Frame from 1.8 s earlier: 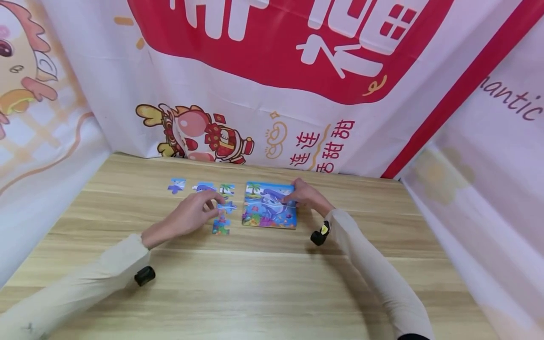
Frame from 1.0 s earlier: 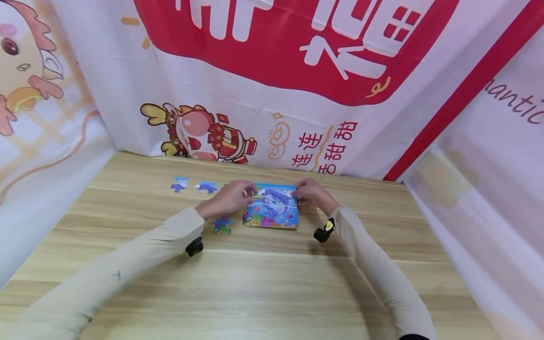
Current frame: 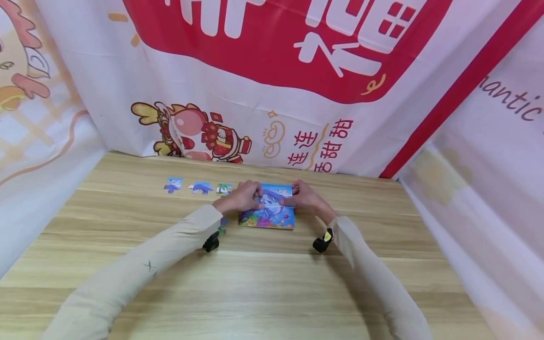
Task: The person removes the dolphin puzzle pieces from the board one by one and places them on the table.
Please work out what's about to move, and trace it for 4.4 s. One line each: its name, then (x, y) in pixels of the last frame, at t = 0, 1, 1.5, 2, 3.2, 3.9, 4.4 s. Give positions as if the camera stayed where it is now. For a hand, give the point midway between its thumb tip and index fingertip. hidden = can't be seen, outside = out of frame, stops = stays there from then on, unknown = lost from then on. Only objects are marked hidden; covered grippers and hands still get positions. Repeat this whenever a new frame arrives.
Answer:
center puzzle piece with dolphin body: (268, 204) (269, 200) (265, 204) (271, 204) (216, 200) (196, 206) (197, 206)
left hand: (258, 201) (259, 198) (259, 203) (263, 203) (212, 191) (192, 199) (191, 200)

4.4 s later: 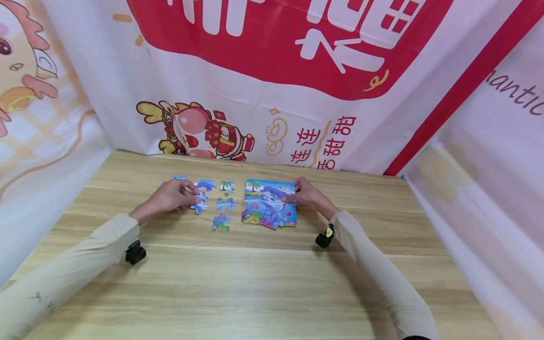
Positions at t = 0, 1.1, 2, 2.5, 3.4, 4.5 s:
edge puzzle piece with purple coral: (270, 221) (270, 221) (271, 221) (271, 221) (265, 215) (221, 214)
left hand: (195, 198) (218, 189) (268, 213) (268, 217) (262, 210) (214, 208)

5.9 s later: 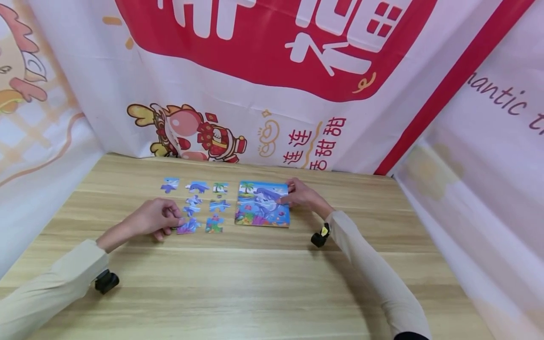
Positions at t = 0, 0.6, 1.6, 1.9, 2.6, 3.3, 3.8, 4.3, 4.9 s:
blue edge puzzle piece with dolphin tail: (281, 206) (281, 206) (281, 206) (281, 206) (281, 206) (277, 201) (277, 199) (274, 197) (230, 187)
left hand: (179, 221) (178, 220) (221, 191) (246, 193) (271, 200) (270, 203) (269, 200) (268, 194) (225, 181)

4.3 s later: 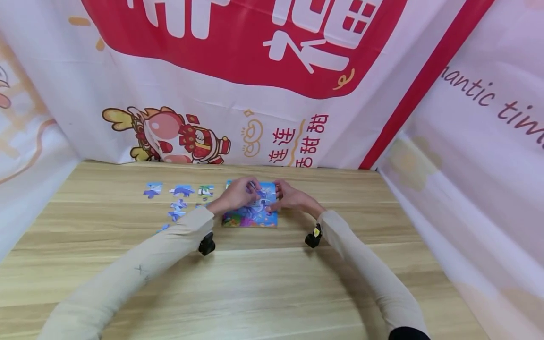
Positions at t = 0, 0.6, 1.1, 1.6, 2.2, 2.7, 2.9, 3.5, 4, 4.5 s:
blue edge puzzle piece with dolphin tail: (259, 196) (214, 189) (181, 198) (147, 209) stops
left hand: (254, 194) (209, 183) (175, 188) (141, 201) (137, 202) (144, 189) (169, 180) (244, 191) (262, 211) (263, 209)

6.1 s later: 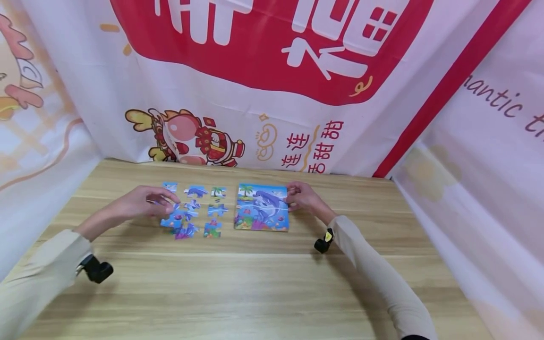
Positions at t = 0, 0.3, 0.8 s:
blue corner puzzle piece with red fish: (172, 218) (159, 226) (153, 231)
left hand: (173, 205) (161, 212) (153, 219)

